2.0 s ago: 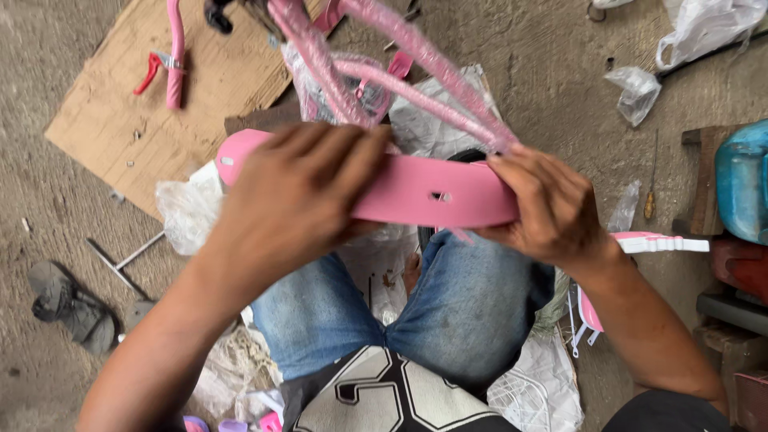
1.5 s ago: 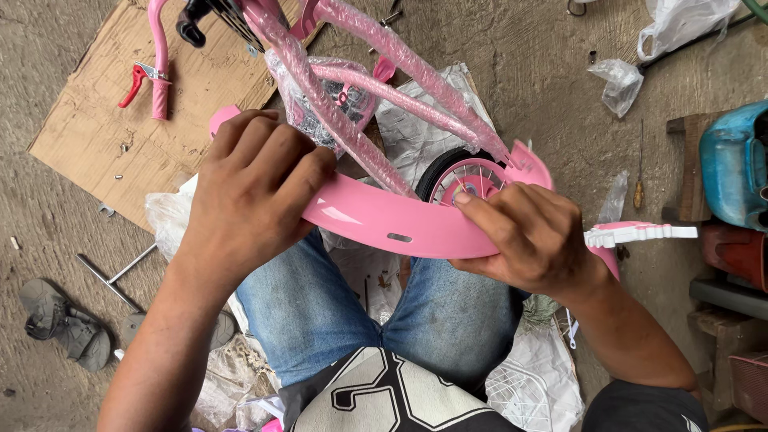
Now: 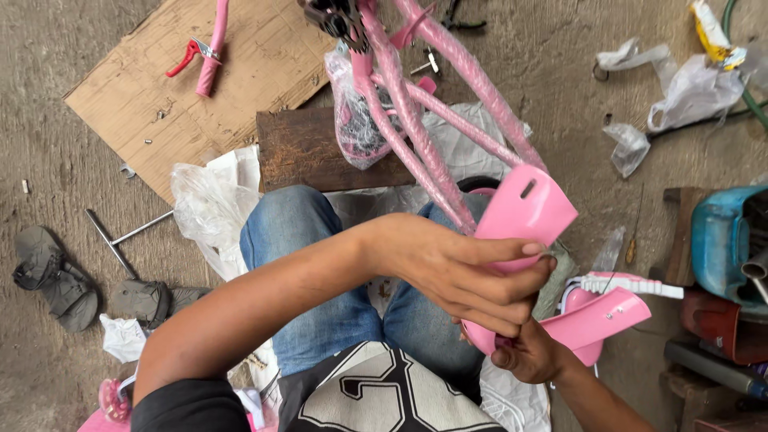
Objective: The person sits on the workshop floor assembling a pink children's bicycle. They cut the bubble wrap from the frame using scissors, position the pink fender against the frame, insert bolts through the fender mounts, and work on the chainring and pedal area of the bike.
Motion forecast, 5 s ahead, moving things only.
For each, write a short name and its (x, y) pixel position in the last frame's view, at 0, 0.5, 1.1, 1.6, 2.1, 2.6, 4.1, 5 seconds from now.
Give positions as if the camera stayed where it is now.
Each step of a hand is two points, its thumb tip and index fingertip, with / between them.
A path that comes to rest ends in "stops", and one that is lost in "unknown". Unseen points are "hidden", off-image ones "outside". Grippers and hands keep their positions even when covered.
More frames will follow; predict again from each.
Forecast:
pink bicycle fender: (490, 330) (556, 249) (453, 170) (416, 149) (407, 149) (410, 156) (448, 169) (420, 121)
left hand: (503, 281)/(510, 277) (511, 253)/(540, 264) (386, 125)/(345, 79) (403, 60)/(397, 20) (401, 50)/(396, 34) (408, 78)/(397, 27) (408, 106)/(376, 45) (405, 97)/(420, 34)
right hand: (500, 362)/(464, 315) (500, 321)/(494, 280) (437, 182)/(458, 152) (404, 163)/(427, 135) (395, 159)/(416, 126) (401, 169)/(419, 139) (422, 179)/(436, 159) (396, 143)/(417, 118)

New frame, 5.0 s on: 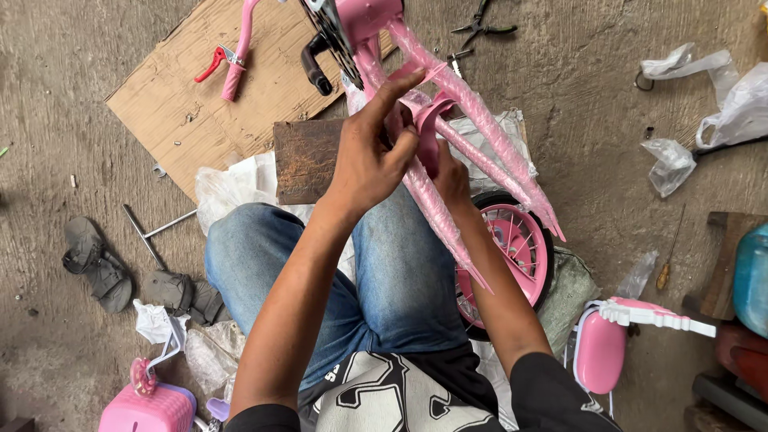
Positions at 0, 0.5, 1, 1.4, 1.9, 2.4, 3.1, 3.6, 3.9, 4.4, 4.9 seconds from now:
pink bicycle fender: (428, 146) (424, 145) (422, 146) (419, 152) (419, 150) (418, 143) (419, 146) (438, 109) (429, 118) (491, 163) (442, 165)
left hand: (405, 132)/(421, 70) (403, 125)/(417, 66) (420, 108)/(416, 49) (414, 121)/(411, 63) (407, 119)/(415, 67) (403, 101)/(412, 67) (409, 102)/(413, 61) (369, 134)/(351, 108) (401, 137)/(398, 107) (444, 147)/(456, 127) (428, 158)/(441, 130)
right hand: (407, 161)/(431, 136) (401, 152)/(431, 108) (407, 148)/(428, 109) (396, 162)/(424, 114) (389, 158)/(421, 113) (389, 154)/(422, 108) (394, 155)/(425, 111) (407, 156)/(431, 112) (430, 165)/(456, 126) (449, 189)/(473, 157) (450, 199)/(471, 170)

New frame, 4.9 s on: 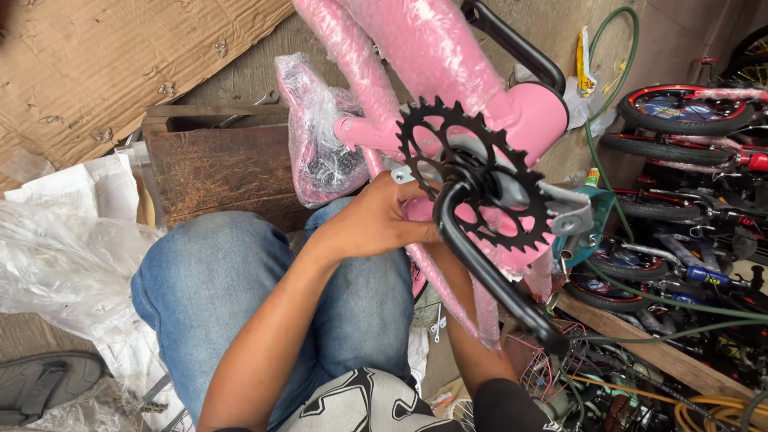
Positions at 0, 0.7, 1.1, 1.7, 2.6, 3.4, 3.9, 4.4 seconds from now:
pink bicycle fender: (422, 212) (461, 196) (456, 184) (473, 206) (425, 174) (365, 179) (378, 185) (368, 180)
left hand: (446, 236)/(457, 203) (457, 218)/(467, 173) (383, 143)/(391, 128) (378, 160)/(374, 157) (377, 175)/(372, 158) (355, 187)/(328, 177) (379, 175)/(360, 173) (359, 173)/(352, 174)
right hand: (411, 233)/(425, 197) (405, 209)/(408, 179) (409, 205)/(416, 196) (428, 219)/(428, 208) (408, 195)/(418, 165) (344, 199)/(379, 150) (357, 200)/(392, 156) (351, 202)/(378, 154)

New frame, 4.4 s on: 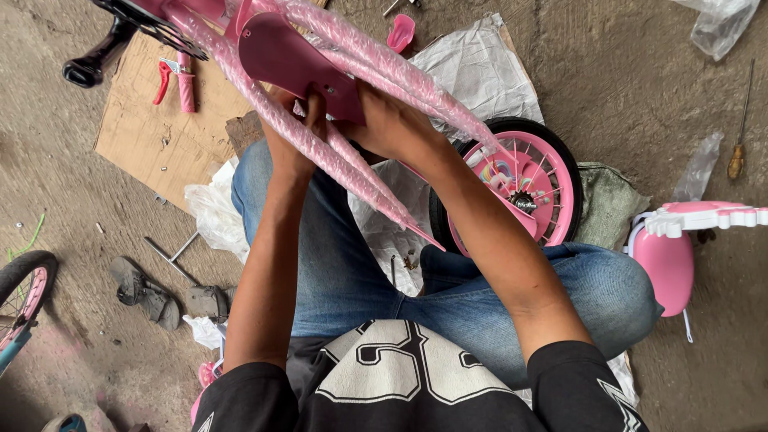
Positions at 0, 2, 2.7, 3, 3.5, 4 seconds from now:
pink bicycle fender: (340, 98) (382, 122) (370, 121) (374, 122) (375, 122) (380, 128)
left hand: (315, 91)/(315, 95) (341, 89)/(335, 80) (323, 93)/(323, 99) stops
right hand: (333, 126)/(342, 68) outside (244, 37)/(241, 19) (239, 33)/(251, 17) (236, 27)/(245, 13) (249, 41)/(241, 18)

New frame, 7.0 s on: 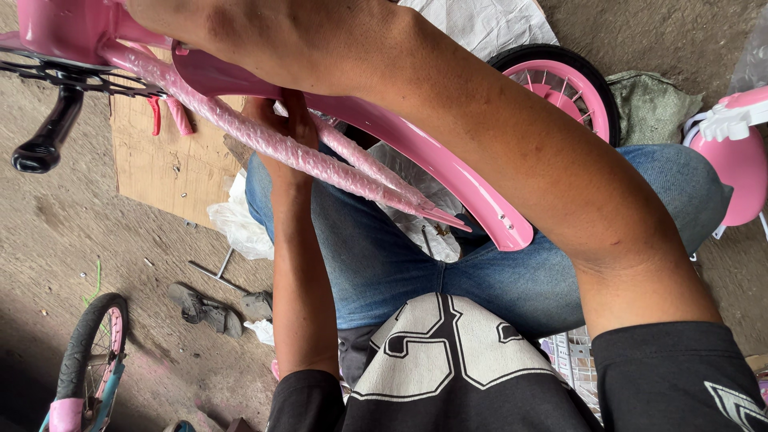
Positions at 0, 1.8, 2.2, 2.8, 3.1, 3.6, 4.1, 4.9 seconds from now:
pink bicycle fender: (390, 127) (389, 135) (446, 190) (452, 188) (367, 112) (345, 102) (371, 115) (357, 117)
left hand: (287, 76)/(296, 83) (286, 85)/(291, 96) (273, 85)/(278, 95) (285, 89)/(282, 90) (330, 77)/(318, 67) (356, 57)/(328, 28) (372, 77)/(353, 46) (363, 99)/(353, 85)

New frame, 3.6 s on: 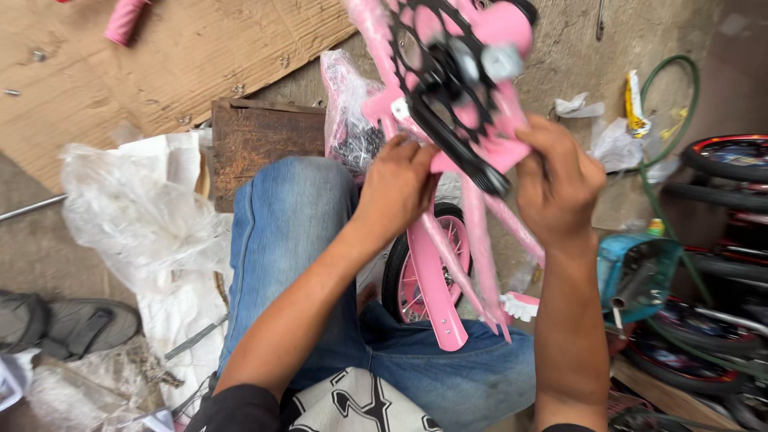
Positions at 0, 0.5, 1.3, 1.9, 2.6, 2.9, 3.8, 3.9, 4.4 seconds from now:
pink bicycle fender: (430, 204) (440, 224) (463, 232) (476, 236) (448, 244) (446, 248) (437, 254) (437, 256) (437, 261)
left hand: (434, 174)/(437, 148) (441, 196)/(445, 171) (426, 205)/(430, 193) (425, 216)/(426, 204) (433, 209)/(441, 186) (433, 210)/(439, 185) (433, 201)/(435, 182) stops
right hand: (527, 142)/(527, 129) (560, 184)/(569, 179) (531, 178)/(534, 169) (512, 192)/(543, 183) (525, 191)/(558, 174) (531, 185)/(556, 176) (540, 181)/(546, 167) (537, 180)/(547, 169) (541, 195)/(544, 164)

